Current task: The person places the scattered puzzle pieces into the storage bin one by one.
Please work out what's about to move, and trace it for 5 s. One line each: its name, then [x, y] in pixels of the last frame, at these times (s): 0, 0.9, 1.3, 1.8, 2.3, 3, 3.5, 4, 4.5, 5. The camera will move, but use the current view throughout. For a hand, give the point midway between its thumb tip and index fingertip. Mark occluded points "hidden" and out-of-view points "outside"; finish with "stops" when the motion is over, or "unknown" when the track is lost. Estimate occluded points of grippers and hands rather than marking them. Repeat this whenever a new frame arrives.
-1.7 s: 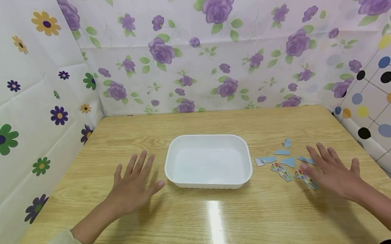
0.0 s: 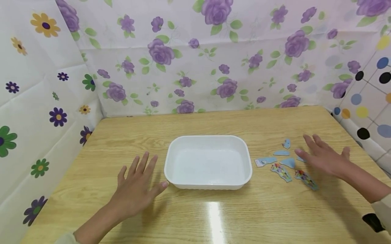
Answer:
right hand: [297, 140] [290, 135] [287, 136] [285, 136] [284, 138] [282, 138] stops

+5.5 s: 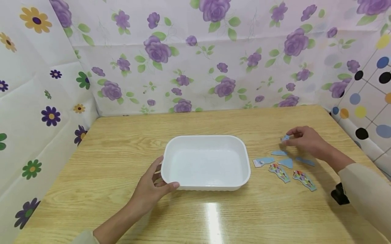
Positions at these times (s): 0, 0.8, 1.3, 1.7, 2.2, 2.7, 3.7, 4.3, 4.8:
small blue puzzle piece with a black back: [285, 138] [282, 131] [272, 126] [263, 124] [253, 123] [238, 123] [208, 130] [193, 136] [185, 144]
right hand: [279, 137] [276, 130] [268, 126] [258, 124] [248, 123] [234, 122] [205, 130] [190, 136] [182, 143]

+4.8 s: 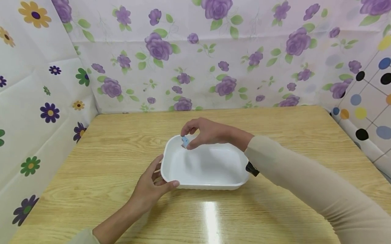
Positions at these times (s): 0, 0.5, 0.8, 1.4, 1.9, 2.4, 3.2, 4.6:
small blue puzzle piece with a black back: [185, 142] [181, 149] [183, 152] [182, 150] [183, 161] stops
right hand: [183, 141] [179, 149] [180, 151] [180, 150] [179, 150] [181, 150] [190, 145] [237, 133]

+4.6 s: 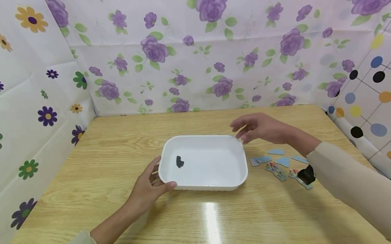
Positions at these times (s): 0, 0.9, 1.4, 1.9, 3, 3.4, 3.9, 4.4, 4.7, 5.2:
long narrow blue puzzle piece: [300, 160] [300, 160] [300, 160] [300, 160] [301, 159] [302, 159] [301, 155] [302, 150] [302, 144] [296, 137]
right hand: [233, 132] [274, 136] [285, 143] [294, 151] [294, 158] [294, 157] [294, 154] [296, 149] [295, 144] [290, 136]

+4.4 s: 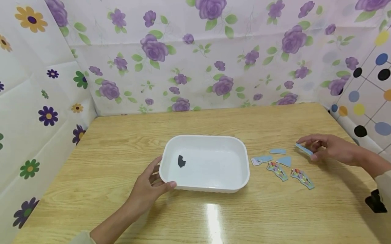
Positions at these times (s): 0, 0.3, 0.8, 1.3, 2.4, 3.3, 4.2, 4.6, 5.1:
long narrow blue puzzle piece: [304, 150] [304, 144] [298, 137] [289, 135] [260, 126] [237, 126] [212, 135] [203, 139] [192, 145]
right hand: [298, 149] [297, 143] [292, 136] [284, 134] [255, 126] [232, 126] [209, 136] [202, 140] [190, 146]

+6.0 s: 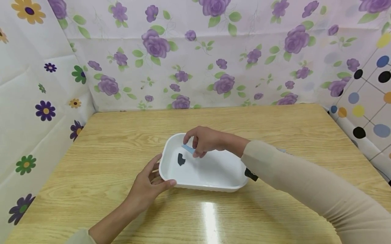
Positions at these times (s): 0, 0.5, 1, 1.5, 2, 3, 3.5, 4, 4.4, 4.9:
long narrow blue puzzle piece: [189, 150] [190, 160] stops
right hand: [187, 150] [188, 152] [190, 151] [194, 151] [200, 142] [225, 132] [244, 127] [267, 128] [279, 134] [291, 151]

